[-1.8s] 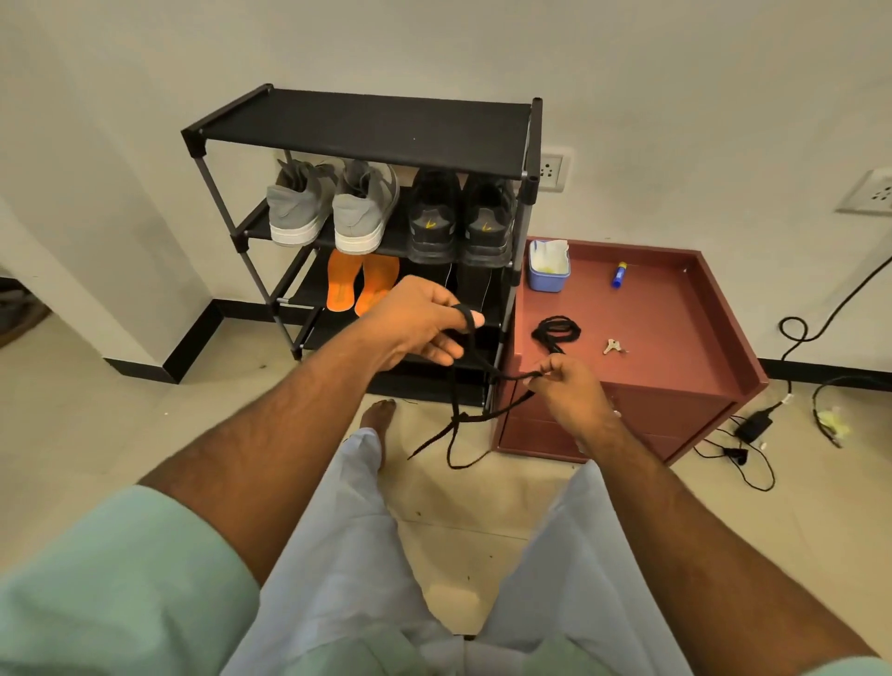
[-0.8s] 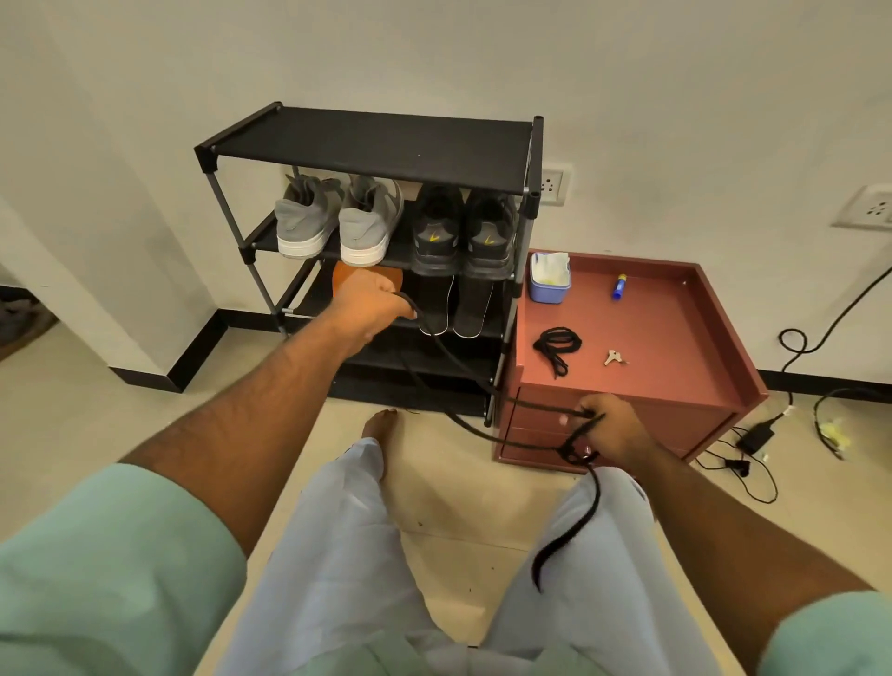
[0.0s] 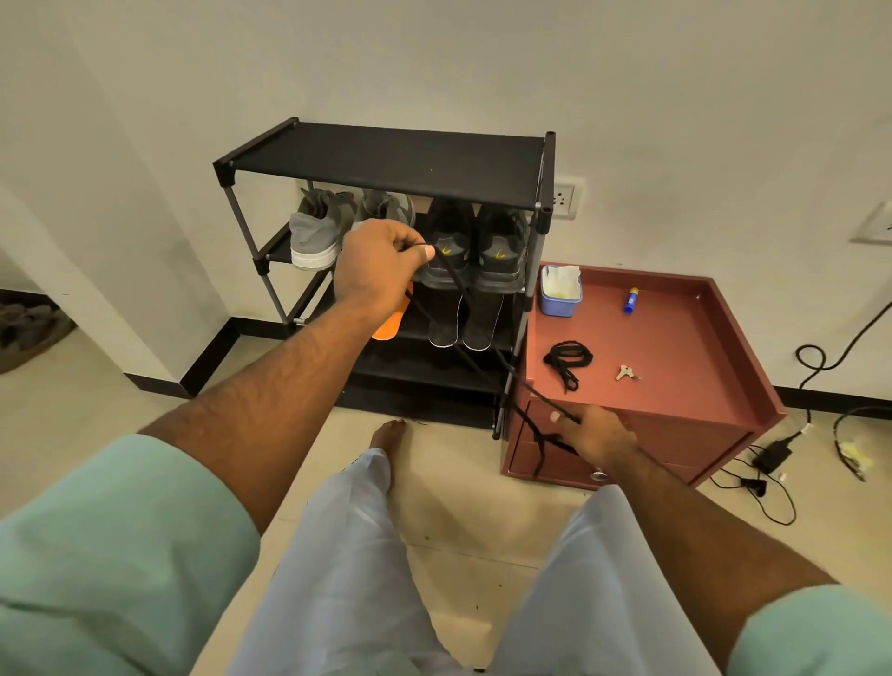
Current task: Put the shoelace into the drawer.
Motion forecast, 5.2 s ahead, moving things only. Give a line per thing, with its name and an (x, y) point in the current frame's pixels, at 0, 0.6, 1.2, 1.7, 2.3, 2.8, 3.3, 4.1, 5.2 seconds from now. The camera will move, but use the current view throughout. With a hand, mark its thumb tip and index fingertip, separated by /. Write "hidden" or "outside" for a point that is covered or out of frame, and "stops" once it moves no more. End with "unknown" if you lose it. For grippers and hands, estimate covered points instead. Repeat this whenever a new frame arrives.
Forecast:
black shoelace: (495, 355) (481, 336) (453, 335) (433, 378) (490, 345) (448, 319) (533, 413) (527, 397) (511, 343)
left hand: (429, 241)/(425, 247) (382, 199)/(379, 199) (425, 227)/(423, 225) (460, 301)/(468, 291) (499, 275)/(503, 267) (351, 222)/(350, 211) (503, 390)/(494, 345) (523, 371)/(522, 363) (524, 369)/(525, 359)
right hand: (552, 413)/(563, 433) (605, 458)/(604, 456) (561, 428)/(561, 411) (467, 344)/(476, 305) (467, 368)/(468, 354) (511, 396)/(513, 395) (514, 385)/(502, 366) (524, 339)/(509, 335) (513, 298)/(503, 287)

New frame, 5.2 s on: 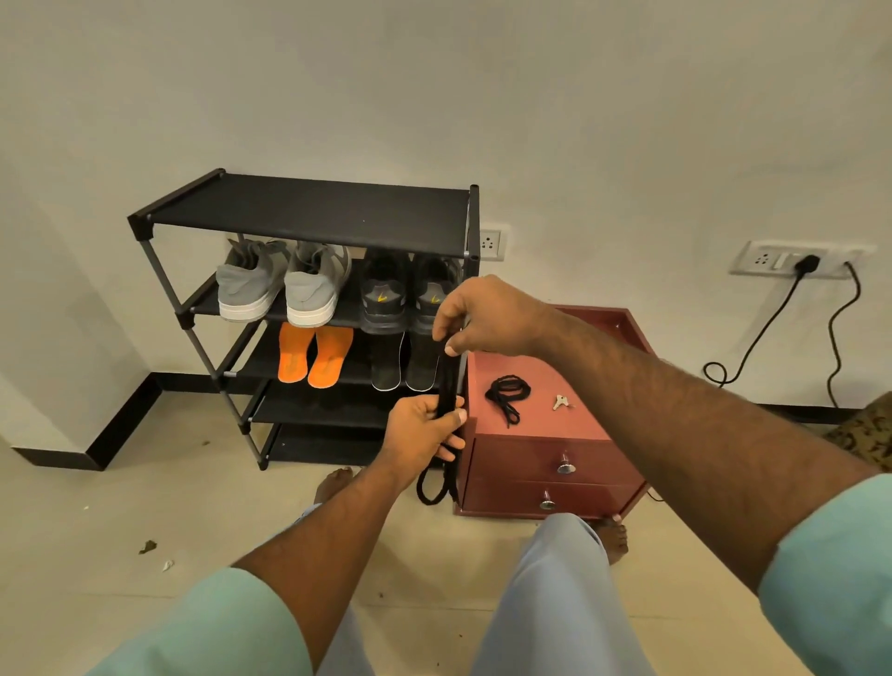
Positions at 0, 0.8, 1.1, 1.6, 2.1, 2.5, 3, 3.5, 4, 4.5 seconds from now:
black shoelace: (447, 390) (429, 371) (426, 379) (438, 366) (430, 370) (435, 386) (436, 398) (452, 383) (475, 411) (568, 380)
left hand: (463, 413)/(463, 403) (421, 355)/(426, 354) (429, 364)/(435, 358) (440, 373)/(441, 352) (437, 394)/(441, 374) (432, 411)/(435, 396) (426, 423)/(427, 398) (466, 391)/(466, 375) (484, 384)/(481, 379) (525, 397)/(523, 388)
right hand: (445, 348)/(435, 338) (450, 406)/(452, 388) (440, 397)/(438, 380) (436, 382)/(433, 365) (439, 367)/(440, 360) (450, 399)/(441, 352) (456, 411)/(450, 403) (416, 422)/(413, 395) (450, 424)/(449, 416) (566, 394)/(567, 390)

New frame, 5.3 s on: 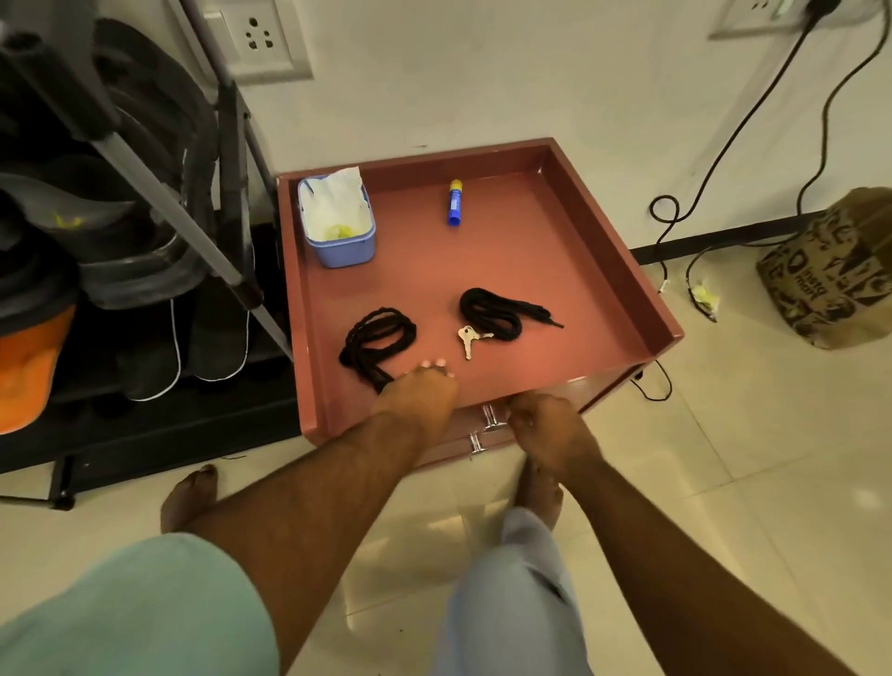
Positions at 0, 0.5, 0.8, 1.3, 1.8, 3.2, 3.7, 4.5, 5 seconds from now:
black shoelace: (499, 311) (499, 311) (499, 311) (499, 311) (499, 311) (499, 311) (478, 306) (502, 352) (511, 478)
black shoelace: (376, 343) (376, 343) (376, 343) (376, 343) (376, 343) (376, 343) (402, 348) (447, 427) (446, 521)
red-brown drawer with metal knob: (491, 414) (491, 414) (486, 417) (489, 417) (504, 426) (501, 488) stops
left hand: (432, 394)/(446, 366) (441, 402)/(438, 366) (441, 402)/(440, 370) (438, 407)/(450, 363) (434, 405)/(448, 357) (430, 388)/(413, 342) (413, 358)/(404, 308) (425, 428)/(449, 411) (437, 511)/(445, 490)
right hand: (515, 416)/(506, 418) (488, 437)/(474, 427) (502, 436)/(492, 428) (503, 446)/(495, 432) (514, 449)/(505, 442) (507, 362)/(499, 361) (470, 321)/(496, 293) (508, 363)/(500, 352) (525, 476)/(517, 467)

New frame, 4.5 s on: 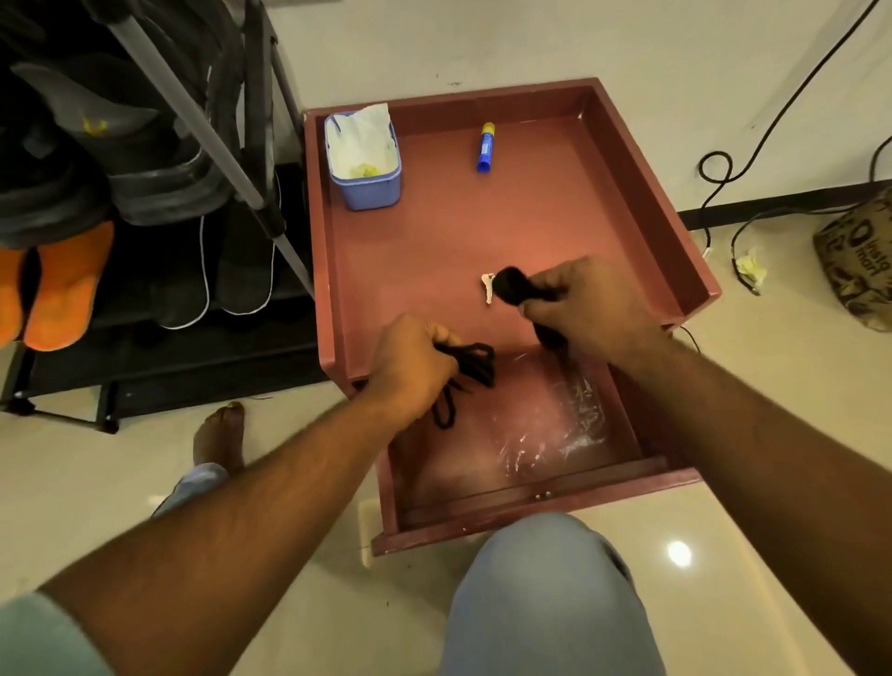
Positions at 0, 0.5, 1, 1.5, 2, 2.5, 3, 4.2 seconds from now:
black shoelace: (524, 295) (524, 431) (528, 453) (545, 449) (545, 449) (545, 449) (545, 449) hidden
black shoelace: (463, 371) (457, 467) (418, 419) (425, 459) (425, 459) (425, 459) (425, 459) hidden
small silver keys: (488, 286) (488, 286) (488, 286) (488, 286) (457, 249) (457, 335) (468, 402) hidden
blue glue stick with yellow cap: (485, 148) (485, 148) (485, 148) (485, 148) (482, 146) (495, 268) (517, 389) hidden
left hand: (440, 369)/(465, 353) (449, 456)/(458, 438) (453, 471)/(448, 447) (490, 284)/(487, 252) (461, 251)/(455, 245) (461, 339)/(449, 334) (467, 397)/(472, 394) (441, 357)/(440, 333)
right hand: (529, 307)/(521, 296) (538, 428)/(531, 420) (531, 461)/(524, 441) (522, 260)/(518, 257) (471, 168)/(472, 149) (518, 298)/(516, 266) (539, 391)/(522, 376) (508, 338)/(468, 288)

